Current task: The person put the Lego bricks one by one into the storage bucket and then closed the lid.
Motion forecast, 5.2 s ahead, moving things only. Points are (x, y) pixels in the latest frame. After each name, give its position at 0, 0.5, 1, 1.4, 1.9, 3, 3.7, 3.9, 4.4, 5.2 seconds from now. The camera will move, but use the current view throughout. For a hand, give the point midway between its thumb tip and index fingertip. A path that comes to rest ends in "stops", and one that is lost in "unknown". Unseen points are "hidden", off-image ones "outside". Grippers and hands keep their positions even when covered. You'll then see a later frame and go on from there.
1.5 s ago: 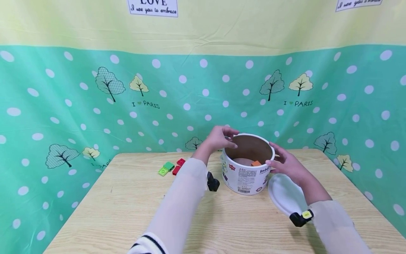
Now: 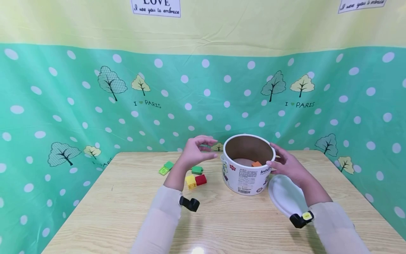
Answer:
yellow Lego brick: (191, 182) (191, 182) (191, 182) (191, 182) (191, 182) (191, 181) (189, 179) (190, 177) (194, 175) (205, 169)
left hand: (215, 149) (199, 158) (184, 165) (182, 171) (185, 176) (189, 184) (186, 180) (187, 178) (192, 176) (202, 171)

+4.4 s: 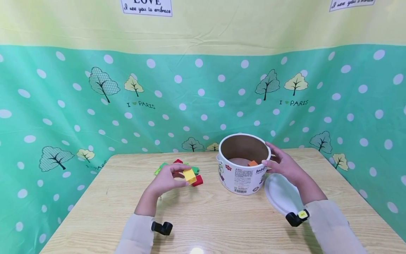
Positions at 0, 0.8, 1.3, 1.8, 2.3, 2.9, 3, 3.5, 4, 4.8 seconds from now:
yellow Lego brick: (190, 176) (200, 170) (206, 165) (215, 158) (225, 151) (235, 146) (236, 145) (241, 145) (238, 145) (237, 163)
left hand: (187, 177) (198, 172) (203, 166) (212, 160) (222, 152) (233, 147) (235, 147) (240, 145) (238, 146) (237, 144)

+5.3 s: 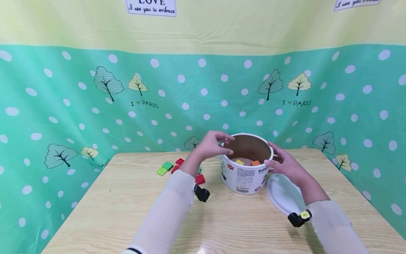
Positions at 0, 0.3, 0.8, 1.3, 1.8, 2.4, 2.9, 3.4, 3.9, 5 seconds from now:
left hand: (232, 147) (226, 151) (217, 153) (205, 156) (181, 158) (160, 163) (156, 167) (156, 169) (159, 170) (160, 176)

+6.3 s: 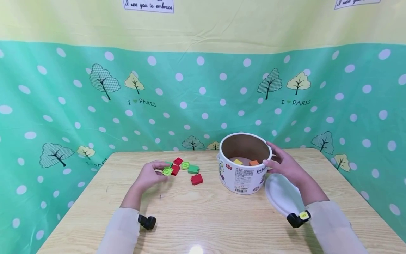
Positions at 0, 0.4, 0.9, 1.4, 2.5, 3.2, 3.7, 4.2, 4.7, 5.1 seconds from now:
lime green Lego brick: (167, 171) (171, 169) (179, 167) (187, 160) (209, 152) (223, 147) (231, 147) (233, 144) (236, 141) (235, 145)
left hand: (166, 173) (170, 171) (179, 168) (188, 162) (210, 155) (224, 149) (232, 150) (235, 147) (237, 143) (236, 147)

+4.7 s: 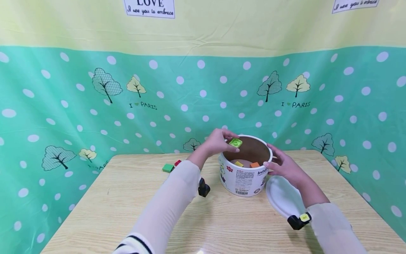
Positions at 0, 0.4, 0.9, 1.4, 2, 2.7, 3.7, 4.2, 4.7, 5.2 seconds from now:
left hand: (237, 145) (236, 149) (233, 148) (224, 148) (214, 154) (200, 163) (194, 178) (196, 183) (195, 184) (197, 181)

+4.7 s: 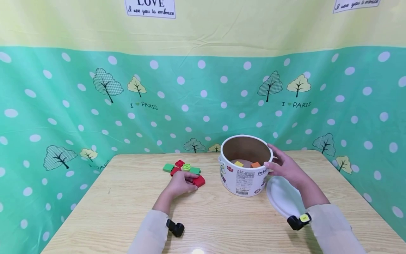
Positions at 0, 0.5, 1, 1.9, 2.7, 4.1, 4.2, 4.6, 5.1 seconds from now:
red Lego brick: (199, 181) (201, 178) (203, 168) (217, 148) (230, 139) hidden hidden hidden hidden
left hand: (195, 184) (197, 181) (199, 172) (214, 150) (228, 141) (229, 141) (228, 142) (219, 145) (207, 152)

